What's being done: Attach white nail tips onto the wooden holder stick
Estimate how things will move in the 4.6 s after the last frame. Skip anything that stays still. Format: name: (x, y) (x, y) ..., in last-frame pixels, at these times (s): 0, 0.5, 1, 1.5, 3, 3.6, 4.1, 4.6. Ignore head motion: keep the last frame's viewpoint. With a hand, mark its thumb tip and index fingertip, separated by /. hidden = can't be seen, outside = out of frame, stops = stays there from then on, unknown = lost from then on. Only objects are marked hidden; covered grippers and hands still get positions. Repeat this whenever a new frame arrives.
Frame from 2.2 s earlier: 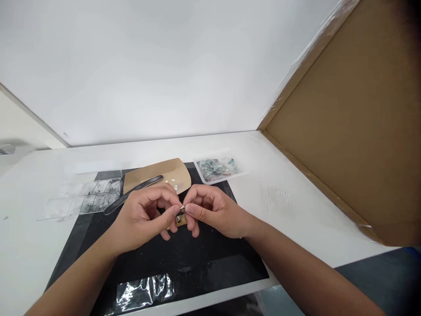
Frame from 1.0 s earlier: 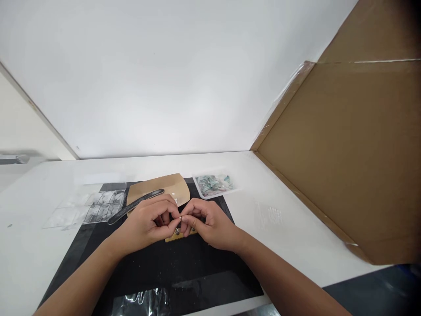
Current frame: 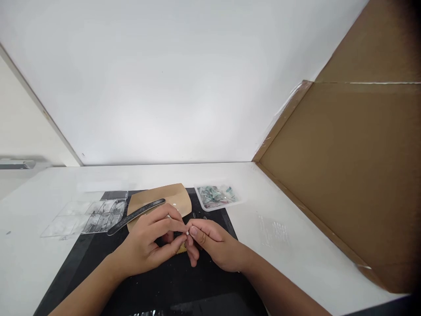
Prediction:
right hand: (190, 227)/(192, 248) (196, 219)/(184, 237) (189, 224)/(186, 233) (189, 222)/(196, 245) (186, 220)/(195, 239) (186, 223)/(195, 242) (187, 224)/(197, 243) (189, 225)/(198, 246)

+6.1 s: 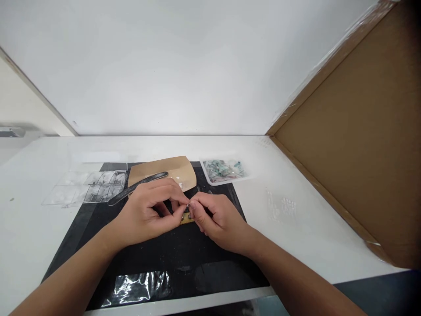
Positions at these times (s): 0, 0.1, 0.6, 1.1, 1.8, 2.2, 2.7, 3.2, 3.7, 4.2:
left hand: (182, 206)/(191, 206) (182, 207)/(191, 207) (181, 205)/(193, 205) (179, 205)/(190, 203) (179, 210)/(183, 209) (182, 212)/(183, 206) (186, 213)/(184, 206) (186, 208)/(190, 205) (187, 215)/(187, 211) (185, 204)/(193, 199)
right hand: (190, 203)/(195, 221) (190, 204)/(195, 220) (190, 203)/(195, 218) (190, 205)/(192, 214) (187, 207)/(191, 217) (188, 206)/(191, 217) (190, 208)/(191, 217) (193, 206)/(192, 216) (193, 213)/(190, 219) (196, 198)/(193, 215)

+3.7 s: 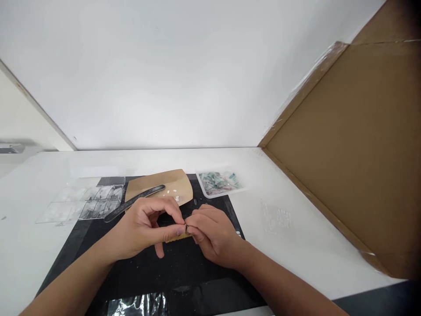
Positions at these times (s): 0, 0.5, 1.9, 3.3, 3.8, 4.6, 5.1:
small metal nail stand with nail tip: (186, 228) (188, 215) (192, 212) (188, 217) stops
left hand: (183, 230)/(184, 226) (182, 219)/(189, 214) (186, 218)/(193, 211) (183, 219)/(186, 220) (183, 220)/(186, 221) stops
right hand: (189, 228)/(187, 234) (192, 213)/(189, 230) (195, 211)/(196, 226) (189, 212)/(195, 237) (190, 213)/(198, 240) (190, 216)/(198, 243) (189, 216)/(197, 244)

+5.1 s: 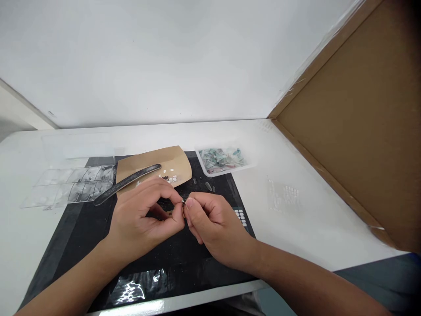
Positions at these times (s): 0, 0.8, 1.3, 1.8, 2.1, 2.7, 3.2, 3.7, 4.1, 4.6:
small metal nail stand with nail tip: (184, 203) (183, 203) (184, 201) (179, 213) (179, 211) (183, 194) (183, 198) (183, 200) stops
left hand: (178, 203)/(181, 207) (177, 205)/(181, 208) (176, 205)/(182, 204) (178, 212)/(179, 212) (177, 212)/(181, 211) (174, 196)/(180, 192) (175, 202)/(182, 198) (176, 202)/(184, 200) (176, 204)/(186, 203) (177, 206)/(185, 203)
right hand: (185, 199)/(195, 228) (184, 198)/(195, 224) (187, 195)/(198, 222) (182, 209)/(196, 229) (182, 208)/(196, 228) (185, 193)/(182, 194) (188, 200)/(181, 202) (190, 196)/(187, 204) (191, 195)/(195, 206) (186, 199)/(193, 209)

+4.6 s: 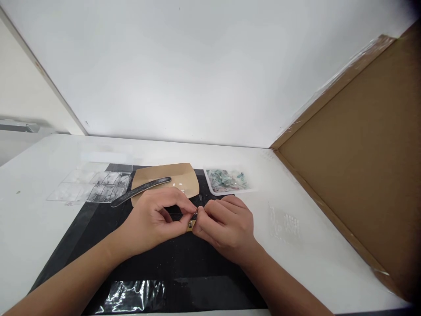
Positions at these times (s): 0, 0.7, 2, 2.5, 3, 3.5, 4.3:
small metal nail stand with nail tip: (197, 212) (193, 215) (193, 216) (179, 219) (171, 230) stops
left hand: (188, 216)/(195, 214) (190, 221)/(189, 218) (195, 219)/(187, 214) (173, 222)/(173, 219) (163, 232)/(168, 233) (178, 207)/(181, 209) (155, 191)/(183, 171)
right hand: (196, 211)/(201, 221) (194, 213)/(201, 227) (194, 217)/(195, 221) (191, 221)/(189, 206) (194, 216)/(192, 207) (201, 199)/(194, 201) (256, 174)/(303, 151)

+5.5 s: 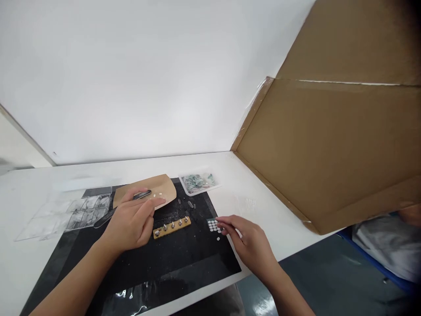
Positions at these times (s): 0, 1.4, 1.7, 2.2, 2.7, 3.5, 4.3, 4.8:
clear sheet of white adhesive dots: (214, 227) (223, 269) (215, 243) (176, 205) (181, 205) (180, 215) (183, 222) (183, 224)
left hand: (148, 212)/(166, 202) (165, 218)/(169, 202) (156, 206)/(162, 200) (169, 213)/(173, 203) (170, 209)/(174, 206) (171, 213)/(178, 207) (177, 219)/(182, 216) (177, 221)/(181, 218)
right hand: (225, 222)/(216, 221) (244, 280)/(233, 282) (228, 241)/(221, 242) (185, 200)/(181, 200) (184, 204)/(181, 203) (187, 206)/(182, 208) (183, 212)/(182, 213) (182, 214)/(181, 214)

